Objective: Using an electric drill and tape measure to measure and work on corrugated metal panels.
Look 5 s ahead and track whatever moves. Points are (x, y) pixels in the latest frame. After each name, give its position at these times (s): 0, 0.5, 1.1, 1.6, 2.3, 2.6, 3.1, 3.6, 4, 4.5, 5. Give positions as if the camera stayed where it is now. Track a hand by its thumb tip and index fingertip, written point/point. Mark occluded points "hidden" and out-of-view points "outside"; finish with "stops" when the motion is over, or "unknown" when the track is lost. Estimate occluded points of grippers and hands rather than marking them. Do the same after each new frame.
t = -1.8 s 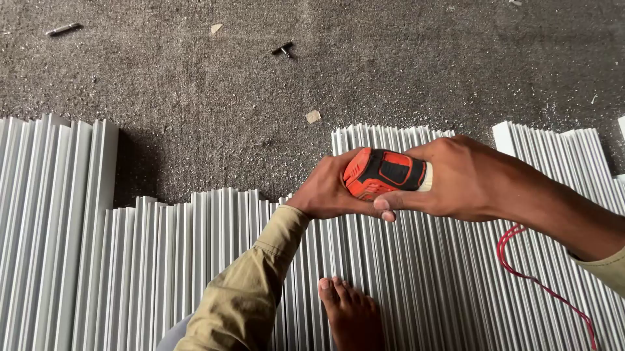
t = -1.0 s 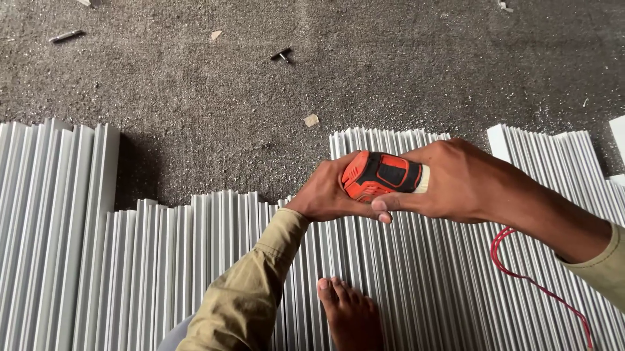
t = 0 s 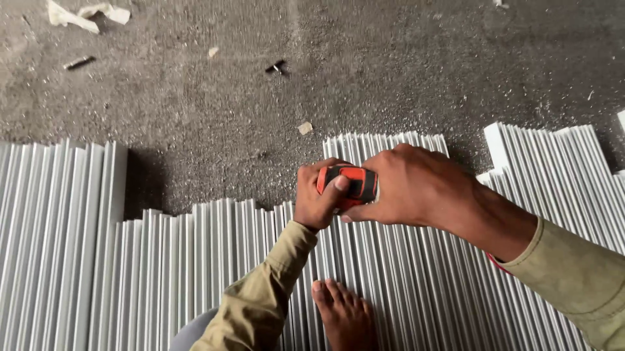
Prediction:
orange and black corded drill: (350, 184) (348, 200) (364, 171) (355, 180) (354, 184) (365, 180) (355, 179) (342, 179) (340, 178) (337, 181) (351, 177)
left hand: (344, 181)/(353, 176) (348, 195)/(354, 188) (359, 160)/(360, 169) (349, 166)/(354, 172) (349, 176)/(354, 178) (359, 167)/(362, 175) (348, 163)/(351, 170) (334, 166)/(345, 168) (335, 166)/(343, 172) (328, 170)/(339, 175) (341, 163)/(348, 169)
right hand: (353, 224)/(389, 203) (354, 235)/(382, 214) (349, 210)/(394, 199) (350, 214)/(397, 204) (348, 218)/(391, 206) (352, 217)/(394, 205) (342, 214)/(393, 205) (330, 219)/(369, 202) (326, 215)/(380, 203) (333, 214)/(372, 201) (342, 215)/(394, 204)

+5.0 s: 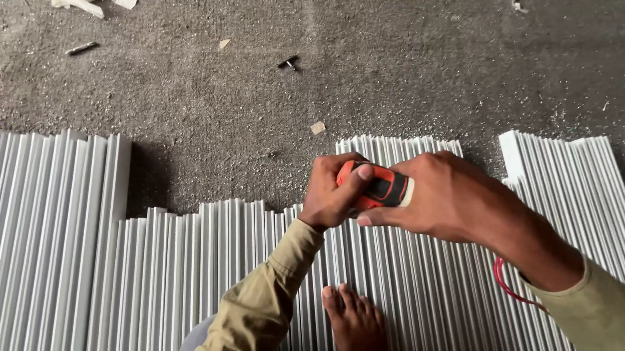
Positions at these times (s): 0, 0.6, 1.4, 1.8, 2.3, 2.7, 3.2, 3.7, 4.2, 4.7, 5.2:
orange and black corded drill: (376, 185) (376, 191) (371, 196) (363, 193) (354, 190) (369, 184) (354, 190) (339, 190) (348, 194) (357, 196) (348, 198)
left hand: (367, 171)/(370, 176) (366, 177)/(368, 184) (359, 183)/(366, 184) (349, 183)/(360, 180) (337, 176)/(351, 178) (354, 167)/(362, 174) (341, 175)/(348, 178) (324, 177)/(339, 180) (334, 174)/(343, 184) (345, 178)/(350, 185) (332, 183)/(344, 187)
right hand: (366, 227)/(422, 217) (365, 231)/(420, 222) (362, 235)/(413, 216) (368, 237)/(403, 208) (358, 231)/(397, 205) (362, 228)/(403, 209) (345, 233)/(386, 210) (338, 236)/(384, 208) (343, 236)/(394, 219) (352, 237)/(403, 223) (340, 244)/(400, 222)

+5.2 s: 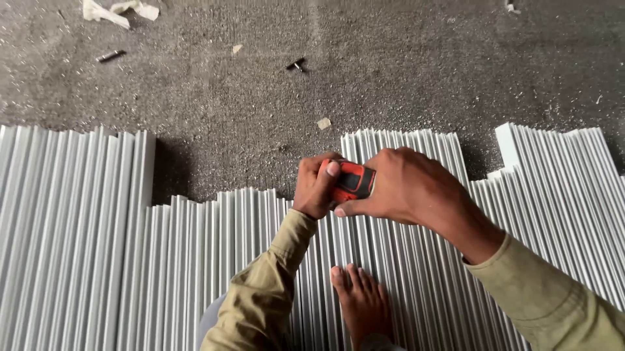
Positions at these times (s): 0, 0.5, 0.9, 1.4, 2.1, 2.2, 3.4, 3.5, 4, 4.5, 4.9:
orange and black corded drill: (350, 180) (350, 186) (350, 186) (351, 179) (328, 170) (330, 169) (334, 170) (336, 168) (332, 170) (328, 169) (322, 170)
left hand: (335, 166)/(347, 174) (336, 167)/(349, 174) (337, 170)/(349, 178) (336, 159)/(349, 170) (314, 152)/(330, 160) (315, 152)/(330, 161) (320, 155)/(333, 160) (321, 152)/(334, 160) (316, 156)/(331, 161) (310, 153)/(326, 158) (303, 157)/(323, 160)
right hand: (343, 219)/(395, 200) (345, 223)/(391, 205) (343, 224)/(392, 207) (346, 217)/(393, 203) (324, 208)/(363, 190) (328, 205)/(367, 190) (332, 209)/(369, 189) (331, 206)/(369, 190) (333, 205)/(367, 187) (333, 205)/(369, 181) (329, 207)/(362, 177)

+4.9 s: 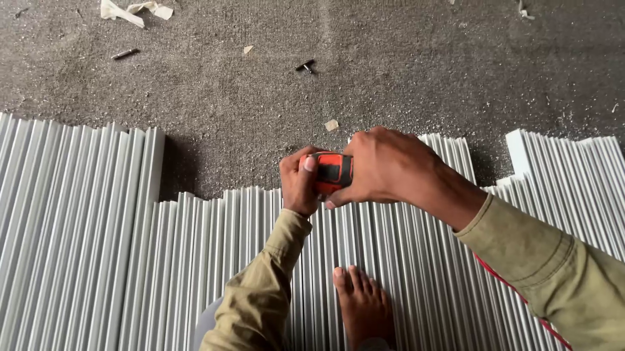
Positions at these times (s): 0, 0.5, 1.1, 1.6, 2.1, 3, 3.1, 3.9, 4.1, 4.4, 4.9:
orange and black corded drill: (329, 172) (345, 174) (345, 178) (335, 178) (345, 194) (330, 174) (331, 174) (334, 174) (330, 172) (300, 169) (317, 173)
left hand: (310, 158)/(330, 161) (332, 158)/(343, 165) (330, 166)/(343, 169) (319, 165)/(337, 170) (323, 176)/(329, 172) (316, 160)/(327, 168) (315, 160)/(328, 167) (318, 161)/(330, 168) (313, 159)/(328, 166) (277, 164)/(304, 166) (291, 159)/(312, 168)
right hand: (335, 209)/(369, 180) (336, 207)/(387, 196) (335, 210)/(385, 202) (329, 212)/(382, 198) (340, 224)/(367, 213) (321, 205)/(374, 197) (318, 206)/(372, 198) (324, 206)/(376, 201) (325, 203)/(367, 194) (300, 204)/(343, 172) (311, 209)/(357, 191)

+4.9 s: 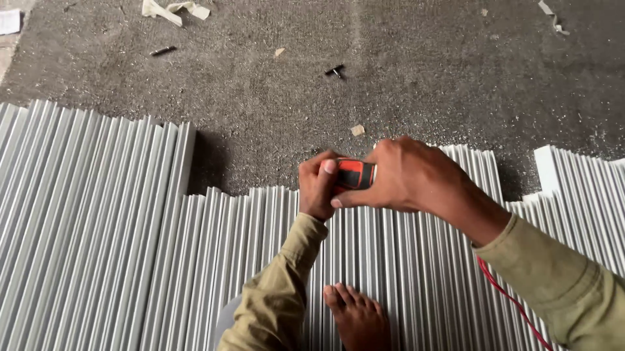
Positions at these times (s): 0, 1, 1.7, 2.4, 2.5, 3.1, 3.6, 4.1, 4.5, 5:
orange and black corded drill: (352, 174) (368, 182) (370, 189) (359, 192) (357, 191) (363, 193) (357, 183) (345, 178) (330, 181) (332, 188)
left hand: (329, 158)/(343, 169) (357, 163)/(362, 176) (357, 174)/(363, 183) (342, 176)/(355, 184) (341, 176)/(353, 184) (350, 179)/(362, 185) (343, 166)/(350, 176) (326, 165)/(338, 176) (310, 171)/(330, 172) (311, 182)/(333, 178)
right hand: (345, 208)/(391, 193) (357, 211)/(407, 208) (355, 221)/(410, 218) (347, 228)/(398, 209) (347, 225)/(399, 212) (352, 224)/(404, 220) (346, 214)/(399, 210) (338, 211)/(389, 202) (331, 213)/(372, 197) (332, 224)/(369, 205)

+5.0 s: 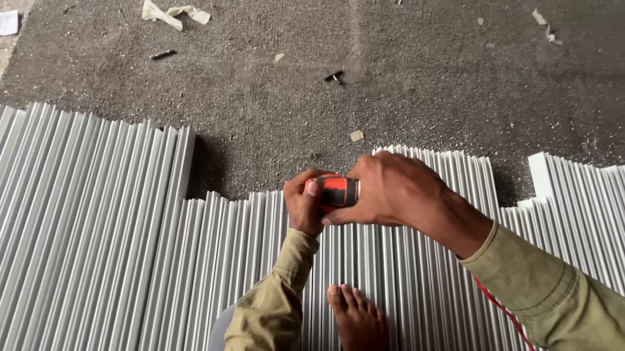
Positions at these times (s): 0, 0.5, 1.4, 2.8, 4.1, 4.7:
orange and black corded drill: (334, 192) (353, 194) (354, 203) (352, 204) (327, 178) (323, 183)
left hand: (313, 185)/(334, 181) (337, 176)/(347, 178) (340, 190)/(349, 193) (334, 191)/(342, 196) (306, 164)/(319, 180) (301, 177)/(321, 176)
right hand: (334, 227)/(371, 209) (348, 229)/(389, 218) (346, 238)/(395, 229) (346, 238)/(383, 229) (321, 215)/(364, 196) (323, 221)/(365, 199)

